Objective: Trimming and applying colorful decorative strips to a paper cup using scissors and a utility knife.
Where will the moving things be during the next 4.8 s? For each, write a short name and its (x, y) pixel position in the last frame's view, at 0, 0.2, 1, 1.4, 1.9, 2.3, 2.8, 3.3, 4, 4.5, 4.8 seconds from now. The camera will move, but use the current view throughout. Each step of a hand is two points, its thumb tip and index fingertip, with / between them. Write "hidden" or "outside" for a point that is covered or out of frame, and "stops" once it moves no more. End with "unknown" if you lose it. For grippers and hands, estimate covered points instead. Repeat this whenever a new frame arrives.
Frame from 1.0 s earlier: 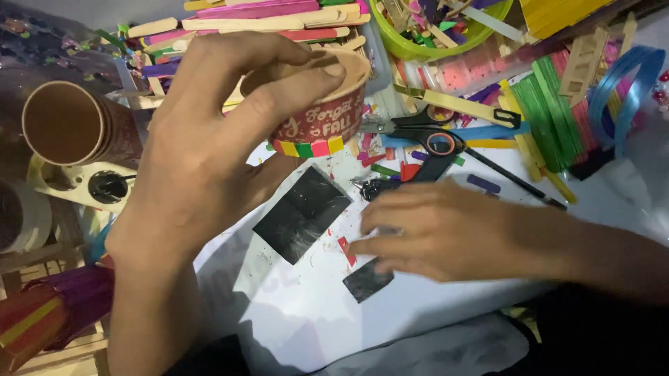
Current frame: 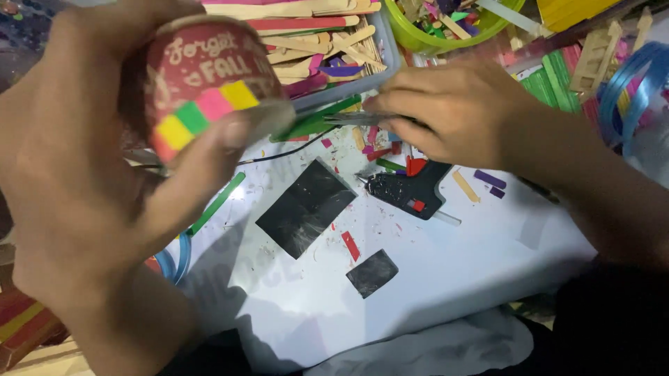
red paper cup with colorful strips: (209, 89) (213, 87) (236, 87) (121, 91) (182, 117) (236, 140) stops
bunch of green craft sticks: (314, 119) (314, 119) (283, 113) (268, 110) (329, 106) (332, 188) (297, 241) (331, 235) stops
pink strip: hidden hidden hidden (267, 125) (308, 125) (247, 99) (258, 95) (348, 169) (337, 100) (373, 113) (377, 118)
black and orange scissors: (361, 119) (361, 119) (361, 119) (361, 119) (361, 119) (361, 119) (361, 119) (361, 119) (361, 119) (410, 119) (407, 120)
left hand: (273, 136)/(190, 35) (265, 129)/(194, 41) (237, 104)/(204, 56) (195, 112)/(176, 83) (320, 168)/(305, 94) (221, 74)/(221, 83) (245, 103)/(236, 97) (328, 179)/(338, 167) (343, 106)/(342, 107) (372, 136)/(375, 110) (376, 144)/(381, 113)
right hand: (390, 118)/(373, 104) (350, 147)/(320, 145) (309, 145)/(299, 150) (282, 126)/(276, 110) (327, 128)/(323, 113) (340, 200)/(334, 183) (314, 257)/(300, 231) (360, 174)/(365, 160) (472, 107)/(464, 95) (448, 140)/(426, 123) (439, 134)/(432, 125)

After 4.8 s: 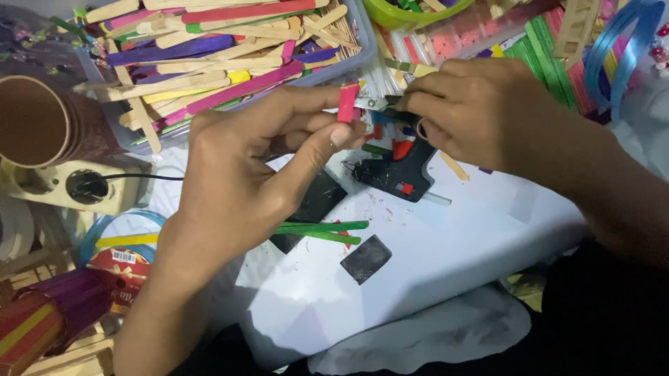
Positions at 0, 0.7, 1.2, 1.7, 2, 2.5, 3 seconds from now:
pink strip: (347, 104) (336, 120) (340, 121) (351, 117) (353, 114) stops
black and orange scissors: (387, 103) (422, 133) (387, 125) (400, 125) (400, 122) (400, 117) (402, 106)
left hand: (348, 132)/(351, 100) (327, 139)/(335, 130) (339, 137)/(334, 125) (347, 139)/(352, 118) (344, 131)/(351, 114) (343, 126)/(352, 108) (322, 124)/(350, 92)
right hand: (421, 114)/(414, 106) (456, 207)/(413, 104) (446, 206)/(379, 106) (442, 197)/(377, 99) (447, 199)/(382, 105) (442, 187)/(381, 101) (445, 178)/(385, 93)

